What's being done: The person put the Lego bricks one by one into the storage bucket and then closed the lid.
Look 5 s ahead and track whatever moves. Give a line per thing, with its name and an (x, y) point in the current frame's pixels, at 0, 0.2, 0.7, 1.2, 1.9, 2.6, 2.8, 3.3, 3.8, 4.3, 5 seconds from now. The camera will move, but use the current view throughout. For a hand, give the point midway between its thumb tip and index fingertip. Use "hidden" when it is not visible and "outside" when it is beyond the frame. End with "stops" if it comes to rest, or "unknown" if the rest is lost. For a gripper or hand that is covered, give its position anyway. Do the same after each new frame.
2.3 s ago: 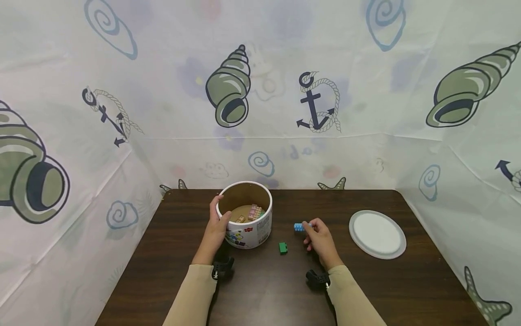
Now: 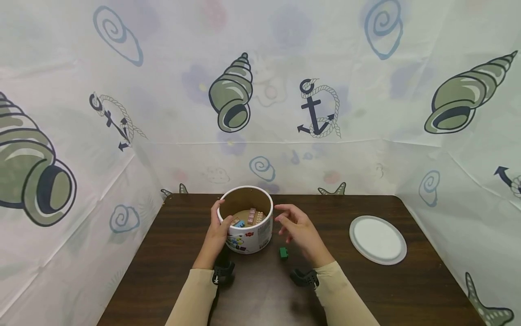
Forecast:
green Lego brick: (284, 253) (284, 253) (284, 253) (284, 253) (283, 254) (283, 253) (288, 255) (293, 248) (297, 237) (284, 217) (260, 201)
right hand: (270, 212) (274, 218) (280, 229) (283, 237) (275, 246) (274, 254) (277, 255) (281, 246) (284, 238) (271, 218) (257, 203)

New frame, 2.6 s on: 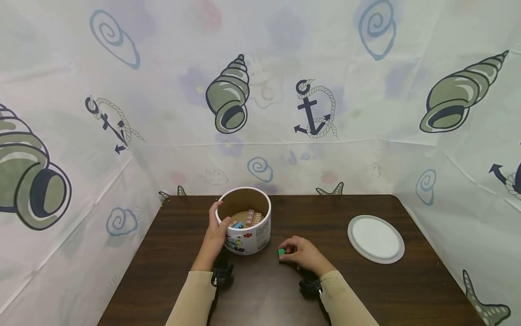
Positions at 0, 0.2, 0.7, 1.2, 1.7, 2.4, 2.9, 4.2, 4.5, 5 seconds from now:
green Lego brick: (282, 253) (287, 255) (291, 248) (295, 237) (282, 217) (258, 202) hidden hidden hidden hidden
left hand: (219, 209) (219, 209) (219, 209) (219, 209) (219, 209) (220, 209) (220, 209) (317, 236) (324, 234) (332, 233)
right hand: (272, 254) (276, 255) (279, 247) (282, 238) (269, 218) (254, 204) (249, 207) (375, 227) (404, 239) (390, 244)

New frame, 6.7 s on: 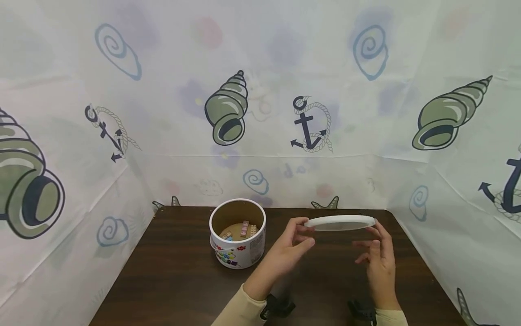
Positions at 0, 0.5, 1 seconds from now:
round white bucket lid: (340, 223) (282, 207) (237, 210)
left hand: (304, 229) (249, 209) (205, 206)
right hand: (366, 229) (306, 213) (256, 215)

